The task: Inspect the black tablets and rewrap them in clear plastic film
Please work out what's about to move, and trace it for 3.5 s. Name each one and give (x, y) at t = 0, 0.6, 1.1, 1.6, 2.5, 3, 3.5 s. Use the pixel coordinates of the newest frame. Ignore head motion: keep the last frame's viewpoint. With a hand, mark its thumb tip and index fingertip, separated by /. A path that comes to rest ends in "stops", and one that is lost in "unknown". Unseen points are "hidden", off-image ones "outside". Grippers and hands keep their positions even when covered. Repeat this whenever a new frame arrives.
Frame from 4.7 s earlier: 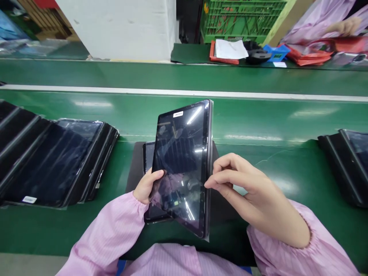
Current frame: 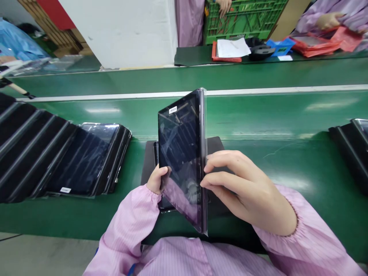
left hand: (169, 168)/(160, 174) (170, 168)/(162, 170) (169, 169)/(163, 166) (169, 163)/(163, 164) (169, 168)/(163, 169) (169, 168)/(160, 176) (168, 167)/(162, 174)
right hand: (209, 178)/(204, 184) (210, 178)/(207, 185) (217, 175)/(210, 185) (208, 158)/(207, 164) (216, 173)/(210, 184) (205, 184)/(197, 188) (206, 179)/(195, 179)

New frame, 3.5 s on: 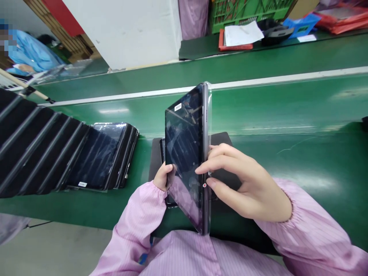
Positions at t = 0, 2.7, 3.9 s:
black tablet in clear film: (187, 156) (280, 218) (231, 178)
black tablet in clear film: (168, 190) hidden (179, 172)
right hand: (210, 176)/(198, 175) (324, 260)/(310, 240) (247, 194)/(255, 191)

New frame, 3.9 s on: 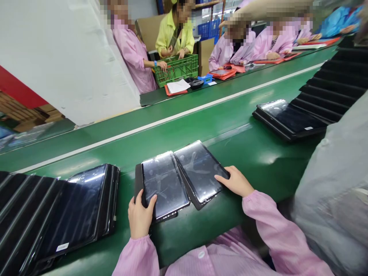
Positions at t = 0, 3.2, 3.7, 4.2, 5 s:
black tablet in clear film: (201, 170) (222, 153) (215, 150) stops
black tablet in clear film: (164, 184) (160, 187) (160, 186) (156, 187) (150, 184)
black foam pad: (194, 184) (218, 164) hidden hidden hidden
left hand: (153, 195)/(141, 190) (139, 196)/(129, 194) (147, 194)/(137, 191) (143, 195)/(139, 190) (59, 242)/(46, 251)
right hand: (216, 177)/(220, 174) (236, 152)/(238, 155) (184, 177)/(185, 169) (166, 182)/(170, 165) (128, 168)/(129, 155)

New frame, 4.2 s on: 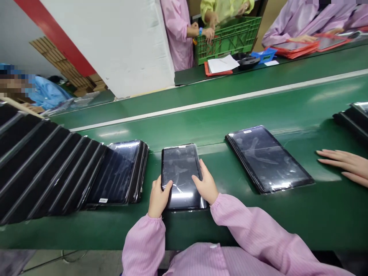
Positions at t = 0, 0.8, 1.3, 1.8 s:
black tablet in clear film: (183, 177) (179, 174) (196, 184) (192, 178)
left hand: (170, 181)/(165, 174) (102, 197)/(94, 199) (105, 192)/(97, 195) (100, 197)/(91, 199)
right hand: (194, 175)/(200, 159) (160, 151)/(161, 138) (169, 158)/(172, 150) (129, 168)/(133, 167)

